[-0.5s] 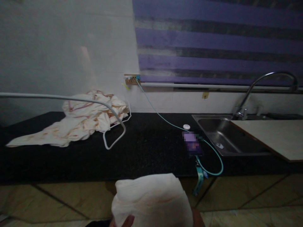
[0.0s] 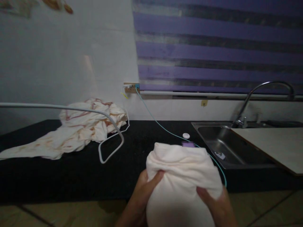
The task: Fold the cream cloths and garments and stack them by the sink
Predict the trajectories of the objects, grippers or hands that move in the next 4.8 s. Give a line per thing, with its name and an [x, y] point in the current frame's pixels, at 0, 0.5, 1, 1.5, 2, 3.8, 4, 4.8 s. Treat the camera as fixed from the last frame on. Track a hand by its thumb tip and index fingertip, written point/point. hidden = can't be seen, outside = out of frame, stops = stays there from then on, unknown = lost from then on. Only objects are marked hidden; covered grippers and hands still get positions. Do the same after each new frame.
folded cream cloth: [182, 182] [183, 121] stops
left hand: [163, 169]/[161, 167] [176, 115]/[172, 115] [174, 136]/[174, 136] [161, 140]/[162, 142] [157, 135]/[156, 138] [154, 129]/[154, 132] [145, 126]/[146, 127] [110, 129]/[107, 132]
right hand: [196, 184]/[195, 174] [190, 118]/[193, 120] [192, 122]/[191, 123] [164, 127]/[163, 136] [163, 127]/[163, 137] [162, 124]/[159, 134] [164, 125]/[162, 137] [154, 133]/[160, 141]

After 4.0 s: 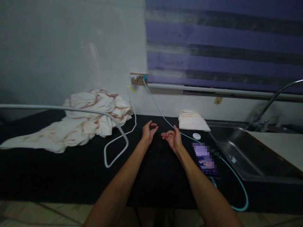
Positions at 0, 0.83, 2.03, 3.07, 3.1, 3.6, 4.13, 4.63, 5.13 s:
cream garment with pink trim: [96, 105] [96, 105] [96, 105] [96, 105] [96, 105] [94, 108] [116, 128] [123, 141] [129, 143]
cream cloth with orange stains: [52, 136] [52, 136] [56, 144] hidden hidden [47, 141] stops
left hand: [152, 122]/[153, 124] [115, 124]/[111, 127] [96, 159]/[104, 154] unknown
right hand: [173, 124]/[171, 136] [162, 131]/[168, 141] [158, 134]/[165, 143] [157, 134]/[164, 143] [157, 134]/[164, 143] [158, 134]/[164, 142] [157, 136]/[160, 143] [156, 139]/[154, 141] [156, 140]/[160, 146]

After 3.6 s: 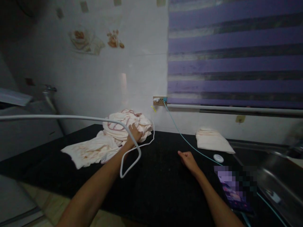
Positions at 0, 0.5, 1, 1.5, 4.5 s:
cream garment with pink trim: [127, 125] [145, 144] [149, 155] [154, 158] [171, 196]
left hand: [143, 133]/[140, 129] [176, 161]/[173, 160] [170, 150]/[168, 150] [171, 156]/[167, 164] [170, 167]/[177, 156]
right hand: [179, 151]/[185, 160] [178, 153]/[180, 160] [176, 156]/[174, 158] [177, 157]/[181, 164] [178, 158]/[178, 158]

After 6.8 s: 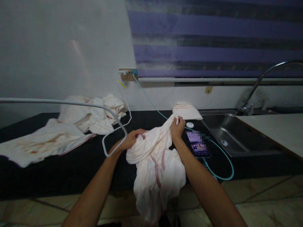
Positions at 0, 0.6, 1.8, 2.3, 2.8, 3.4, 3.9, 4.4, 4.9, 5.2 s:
cream garment with pink trim: [156, 163] [154, 160] [150, 158] [146, 156] [143, 161] [145, 159] [143, 159] [144, 160] [145, 160] [147, 157]
left hand: [146, 139]/[147, 136] [145, 134]/[140, 129] [151, 140]/[147, 141] [147, 140]/[144, 132] [148, 140]/[145, 143] [146, 136]/[149, 130] [144, 134]/[144, 138] [147, 138]/[149, 137] [150, 134]/[150, 133] [150, 134]/[146, 136]
right hand: [176, 119]/[175, 118] [177, 121]/[181, 115] [151, 135]/[159, 127] [154, 133]/[154, 131] [147, 142]/[151, 144] [148, 132]/[155, 138] [146, 130]/[147, 128] [145, 134]/[151, 140] [151, 128]/[154, 134] [162, 124]/[161, 127]

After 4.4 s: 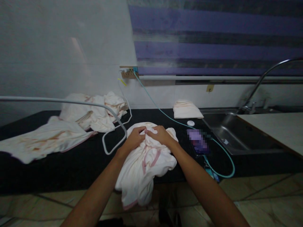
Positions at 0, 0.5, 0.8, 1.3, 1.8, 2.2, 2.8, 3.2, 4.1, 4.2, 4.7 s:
cream garment with pink trim: [145, 158] [146, 157] [148, 154] [152, 149] [153, 132] [153, 132] [156, 154] [157, 157] [155, 154] [155, 154] [155, 157]
left hand: [148, 135]/[149, 135] [151, 132]/[151, 131] [151, 132]/[147, 133] [150, 149]/[151, 155] [145, 129]/[144, 127] [147, 128]/[145, 125] [148, 143]/[149, 142] [150, 139]/[151, 134] unknown
right hand: [146, 132]/[152, 138] [152, 126]/[155, 132] [163, 122]/[162, 125] [166, 120]/[166, 123] [162, 122]/[163, 125] [152, 130]/[153, 134] [156, 129]/[155, 136] [154, 129]/[154, 129] [150, 134]/[151, 128] stops

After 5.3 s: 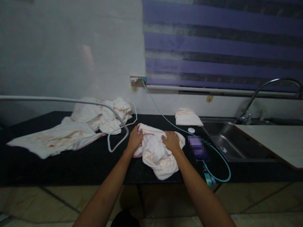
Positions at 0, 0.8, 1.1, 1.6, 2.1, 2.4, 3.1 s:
cream garment with pink trim: [158, 151] [158, 162] [156, 167] [156, 170] [158, 164] [159, 164] [152, 170]
left hand: [141, 130]/[142, 127] [152, 160]/[157, 151] [140, 171]/[140, 169] [162, 147]/[156, 138] [155, 136]/[152, 131] [159, 145]/[161, 140] [158, 158]/[158, 154]
right hand: [163, 137]/[164, 134] [161, 144]/[161, 139] [162, 148]/[163, 140] [166, 177]/[166, 160] [177, 199]/[172, 174] [175, 184]/[172, 171] [157, 144]/[154, 140]

